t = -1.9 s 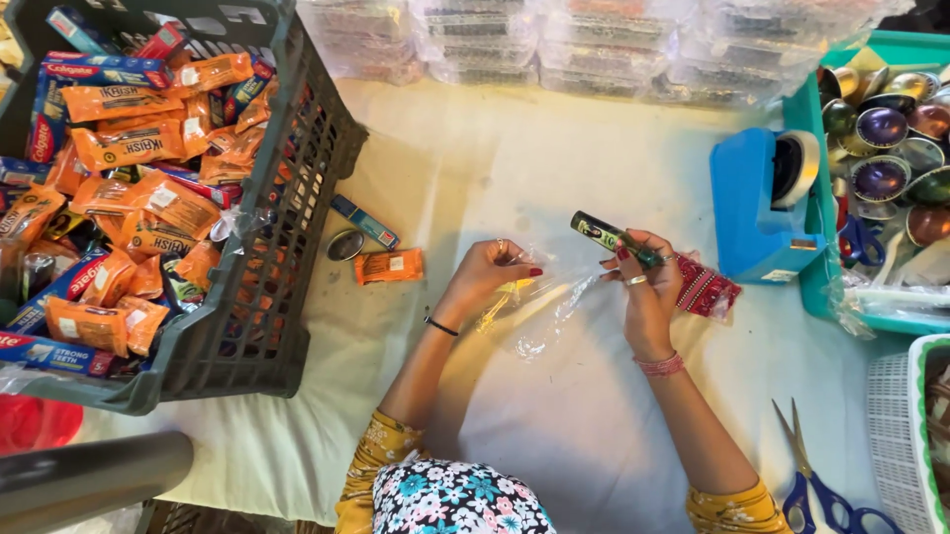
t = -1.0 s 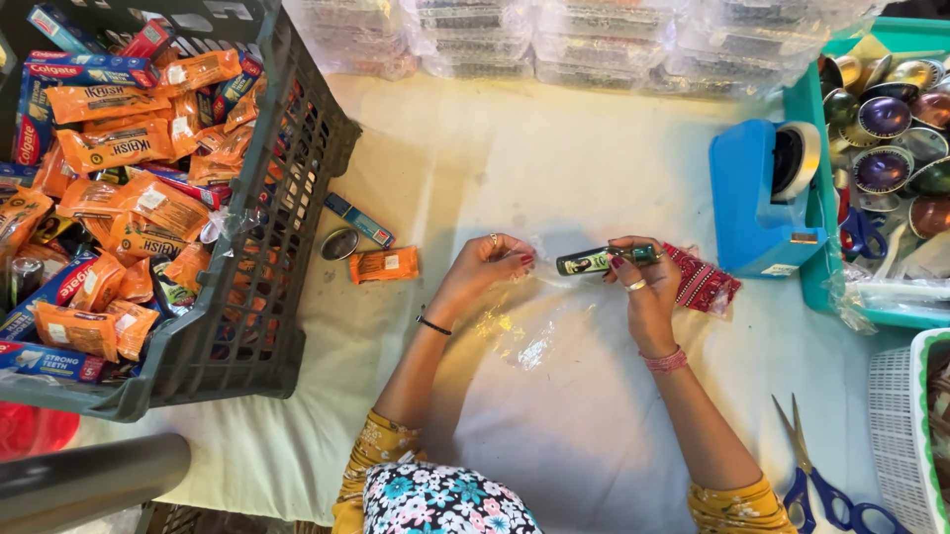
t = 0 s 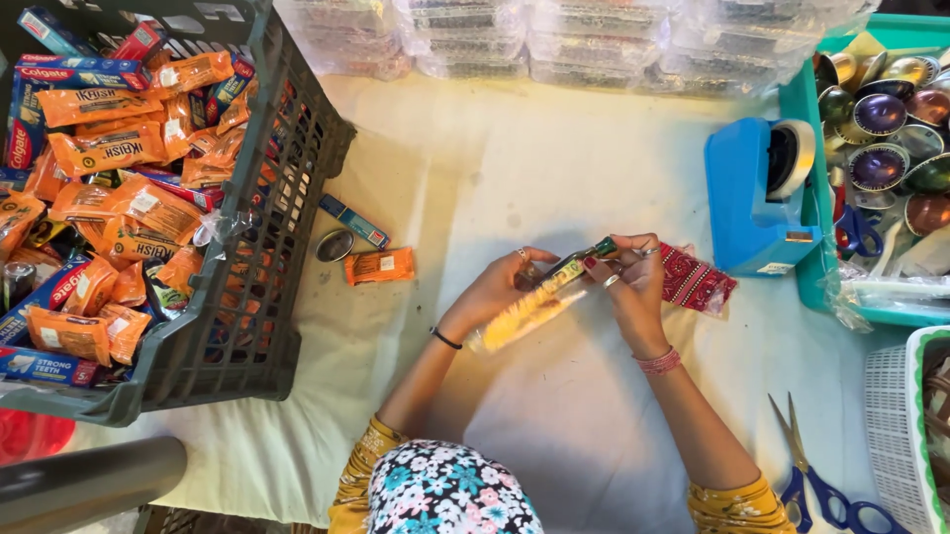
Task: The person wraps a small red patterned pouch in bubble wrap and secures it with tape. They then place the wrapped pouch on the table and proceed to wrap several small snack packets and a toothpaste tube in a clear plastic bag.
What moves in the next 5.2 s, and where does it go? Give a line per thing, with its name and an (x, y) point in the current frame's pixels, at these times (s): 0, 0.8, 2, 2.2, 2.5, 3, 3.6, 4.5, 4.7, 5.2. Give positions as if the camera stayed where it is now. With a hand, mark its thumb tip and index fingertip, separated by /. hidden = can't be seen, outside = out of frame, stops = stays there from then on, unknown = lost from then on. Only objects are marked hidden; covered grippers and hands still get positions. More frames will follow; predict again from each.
clear plastic bag: (527, 311) (527, 329) (530, 225) (546, 237) (549, 242) (557, 283) (550, 269) stops
small black and green bottle: (573, 267) (513, 308) (500, 253) (503, 243) (505, 257) (514, 280) stops
small Colgate toothpaste box: (353, 221) (353, 221) (353, 221) (353, 221) (346, 216) (534, 227) (632, 191) (614, 197) (633, 194) (628, 195)
left hand: (553, 300)/(555, 262) (554, 280)/(514, 218) (519, 241)/(519, 241) (529, 245)/(520, 239) (528, 245)/(519, 240) (535, 259)/(532, 256) stops
right hand: (595, 261)/(617, 240) (544, 308)/(537, 273) (552, 255)/(555, 230) (400, 291)/(389, 267) (370, 256)/(350, 232) (545, 219)/(556, 182) (680, 162)/(694, 140) (634, 174)/(669, 168) (659, 167)/(693, 166) (637, 183)/(681, 167)

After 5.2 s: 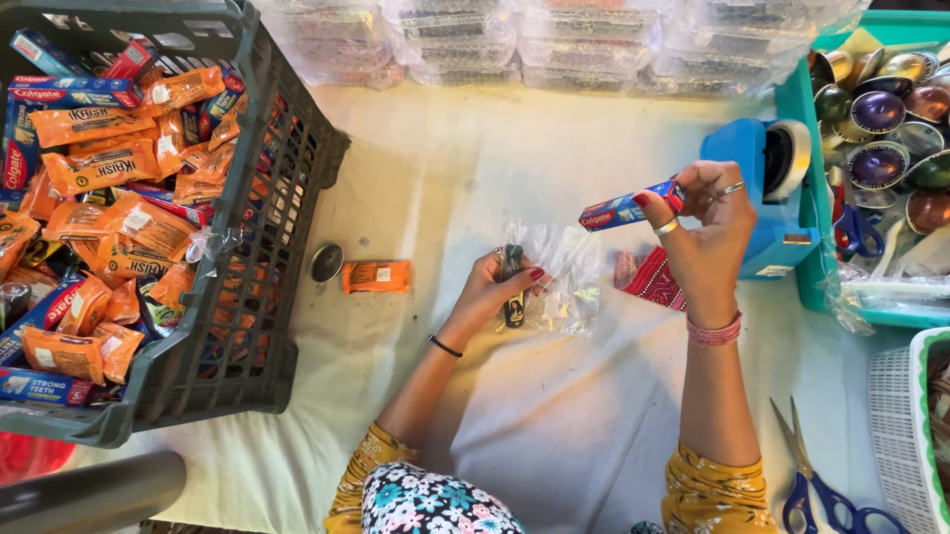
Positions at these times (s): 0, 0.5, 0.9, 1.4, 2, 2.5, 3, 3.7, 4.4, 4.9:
clear plastic bag: (561, 282) (558, 304) (555, 309) (564, 313) (555, 302) (565, 280) (555, 256) (557, 263) (565, 270) (563, 275)
small Colgate toothpaste box: (631, 206) (598, 237) (576, 250) (553, 264) (537, 298) (538, 280) (534, 268) (525, 277) stops
orange snack packet: (377, 276) (377, 276) (377, 276) (377, 276) (377, 276) (377, 276) (377, 276) (374, 287) (631, 183) (605, 206)
left hand: (534, 273)/(533, 272) (539, 279)/(548, 274) (541, 285)/(548, 270) (546, 291)/(553, 277) (540, 279)/(544, 261) (539, 283)/(547, 262) (537, 272)/(541, 251) (539, 282)/(536, 267) stops
right hand: (640, 197)/(684, 180) (608, 214)/(634, 193) (579, 227)/(601, 209) (567, 227)/(575, 223) (561, 267)/(554, 251) (577, 251)/(582, 223) (550, 225)/(564, 192) (392, 312)/(363, 266) (640, 190)/(651, 162) (617, 203)/(622, 179)

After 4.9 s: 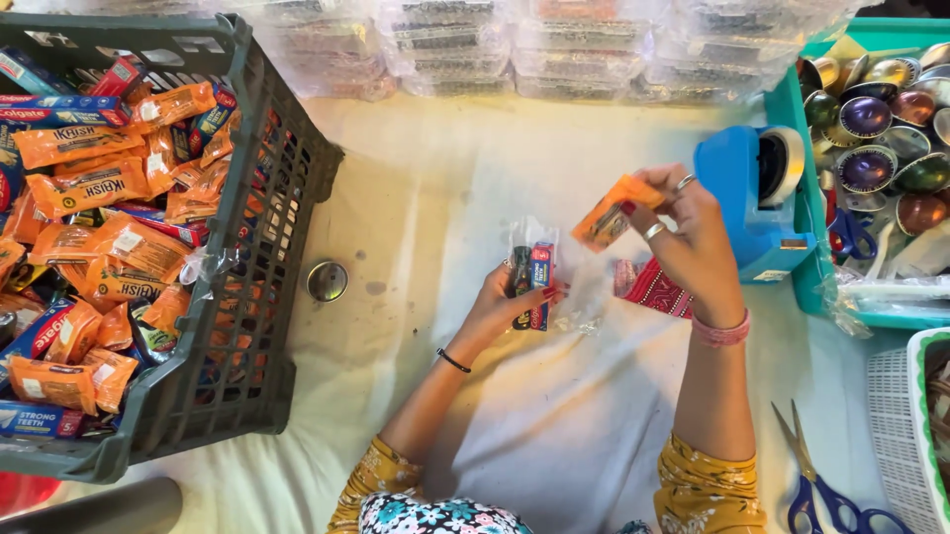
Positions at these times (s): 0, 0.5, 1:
orange snack packet: (615, 212) (638, 195) (586, 255)
right hand: (629, 210)/(634, 185) (660, 188)/(673, 175) (600, 237)/(595, 228)

